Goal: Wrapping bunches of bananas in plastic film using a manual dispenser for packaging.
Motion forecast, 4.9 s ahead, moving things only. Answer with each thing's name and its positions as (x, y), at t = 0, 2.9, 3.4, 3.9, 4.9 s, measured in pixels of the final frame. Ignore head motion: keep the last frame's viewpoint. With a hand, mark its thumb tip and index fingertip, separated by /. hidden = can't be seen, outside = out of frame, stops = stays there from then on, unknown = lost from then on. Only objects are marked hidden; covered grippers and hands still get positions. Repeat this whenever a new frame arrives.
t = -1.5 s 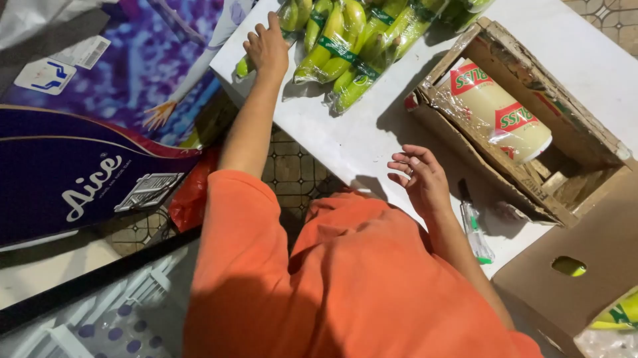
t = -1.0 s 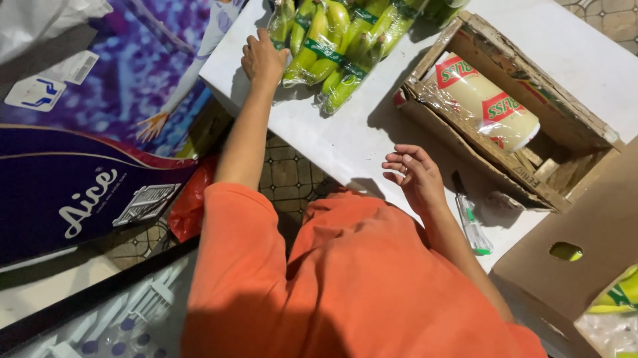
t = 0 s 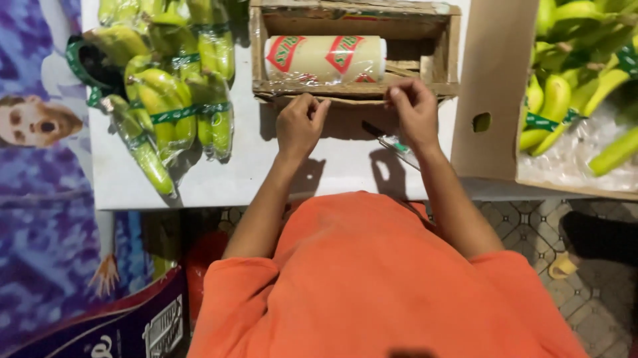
banana bunch with green tape band: hidden hidden hidden (411, 85) (341, 137)
left hand: (330, 102)/(317, 113) (528, 142)/(526, 138) (552, 117)/(572, 87) (410, 92)/(401, 69) (327, 131)/(321, 144)

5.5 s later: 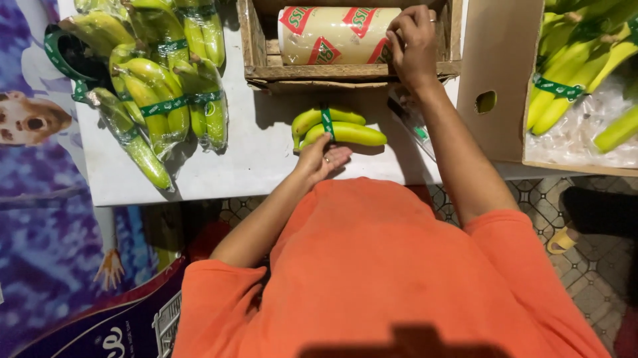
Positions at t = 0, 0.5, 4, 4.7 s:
banana bunch with green tape band: (337, 128) (346, 130) (363, 61) (361, 56)
roll of plastic film: (341, 36) (343, 38) (318, 37) (318, 37)
left hand: (328, 134)/(338, 141) (364, 54)/(359, 31) (398, 5)/(385, 12) (361, 110)/(366, 103)
right hand: (391, 29)/(395, 31) (402, 12)/(399, 18) (362, 84)/(381, 53) (378, 84)/(387, 43)

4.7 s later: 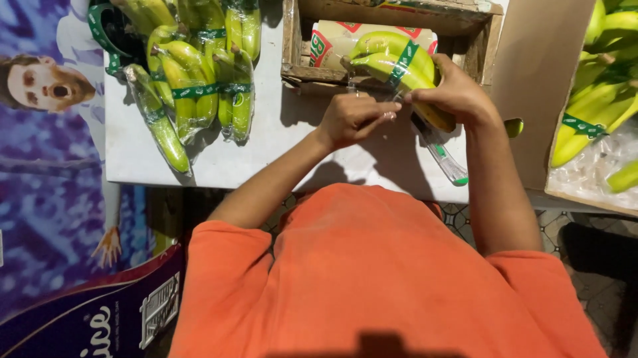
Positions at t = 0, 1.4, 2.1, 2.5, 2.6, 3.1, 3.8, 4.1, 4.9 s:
banana bunch with green tape band: (399, 68) (398, 63) (390, 44) (388, 53) (387, 53) (388, 54) (379, 69) (376, 65) (381, 56)
left hand: (392, 119)/(398, 113) (366, 49)/(365, 55) (326, 17)/(346, 22) (356, 13)/(373, 28) (363, 15)/(372, 30) (349, 34)/(348, 33) (339, 39)/(337, 42) (326, 18)/(323, 28) (296, 24)/(298, 18)
right hand: (410, 96)/(422, 59) (404, 96)/(421, 54) (392, 84)/(437, 33) (386, 79)/(428, 52) (386, 80)/(429, 52) (435, 79)/(435, 79) (409, 63)/(404, 57) (403, 70)/(413, 65) (435, 43)/(416, 47)

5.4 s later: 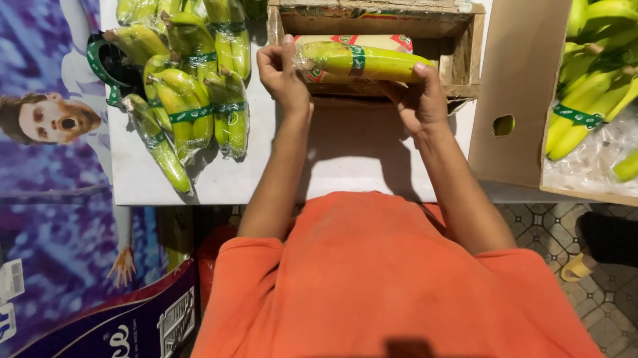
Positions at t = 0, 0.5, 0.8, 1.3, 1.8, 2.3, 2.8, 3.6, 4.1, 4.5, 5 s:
banana bunch with green tape band: (363, 64) (363, 74) (361, 72) (353, 73) (356, 84) (358, 88) (357, 91) (358, 95) (359, 102) (358, 111) (358, 119)
left hand: (285, 42)/(288, 54) (318, 68)/(316, 73) (322, 78)/(310, 59) (317, 88)/(313, 52) (312, 101)/(322, 75) (321, 97)/(321, 88) (289, 103)/(291, 91) (321, 119)/(311, 92) (326, 117)/(310, 88) (323, 95)/(325, 112) (340, 106)/(334, 113)
right hand: (413, 66)/(406, 56) (412, 79)/(407, 60) (409, 87)/(411, 69) (411, 95)/(410, 80) (418, 77)/(414, 72) (396, 77)/(409, 64) (390, 84)/(409, 71) (407, 85)/(402, 78) (420, 86)/(407, 83) (410, 115)/(406, 100) (427, 139)/(436, 128)

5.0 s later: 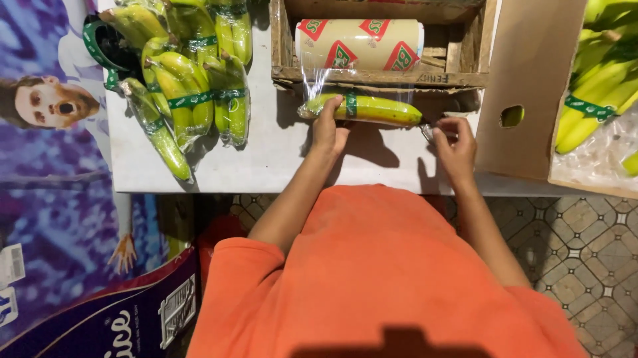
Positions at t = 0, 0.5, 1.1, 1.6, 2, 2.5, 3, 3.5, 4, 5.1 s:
banana bunch with green tape band: (361, 108) (359, 108) (354, 104) (357, 105) (350, 107) (337, 113) (359, 88) (390, 91) (392, 109) (385, 127)
green and clear utility knife: (433, 139) (440, 171) (336, 88) (372, 70) (446, 77) (474, 101) (422, 142) (459, 164) stops
left hand: (343, 94)/(337, 102) (340, 96)/(336, 107) (337, 98)/(338, 96) (336, 97)/(337, 96) (330, 100)/(329, 99) (310, 111)/(312, 111) (324, 92)/(324, 85) (367, 124)/(326, 75) (386, 111)/(386, 60) (399, 109)/(389, 110)
right hand: (431, 131)/(442, 120) (444, 184)/(444, 165) (367, 82)/(349, 68) (396, 81)/(389, 67) (468, 79)/(460, 70) (476, 121)/(476, 106) (407, 149)/(426, 119) (393, 85)/(373, 89) (374, 125)/(377, 110) (355, 140)/(376, 105)

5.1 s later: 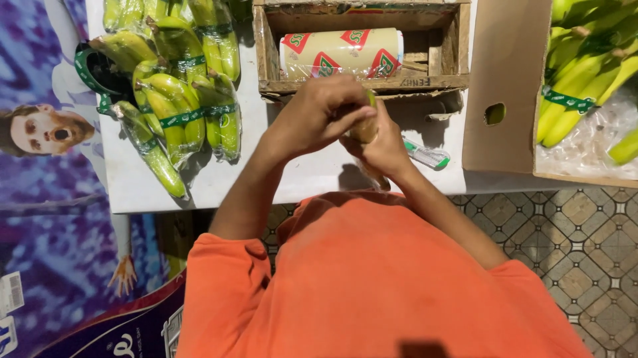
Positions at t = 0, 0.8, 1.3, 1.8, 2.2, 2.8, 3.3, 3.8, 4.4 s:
banana bunch with green tape band: (367, 129) (361, 130) (365, 146) (370, 145) (376, 146) (383, 144) (382, 145) (378, 151) (379, 153)
left hand: (374, 110)/(365, 111) (367, 99)/(351, 111) (392, 84)/(369, 101) (383, 93)/(377, 100) (392, 98)/(380, 106) (383, 105)/(380, 104) (384, 131)/(379, 118) (385, 135)/(374, 126) (384, 117)/(382, 112)
right hand: (340, 144)/(359, 109) (354, 149)/(368, 104) (352, 160)/(356, 141) (369, 155)/(362, 123) (377, 154)/(366, 127) (371, 163)/(370, 118) (370, 161)/(363, 118) (375, 166)/(366, 128) (375, 164)/(359, 131)

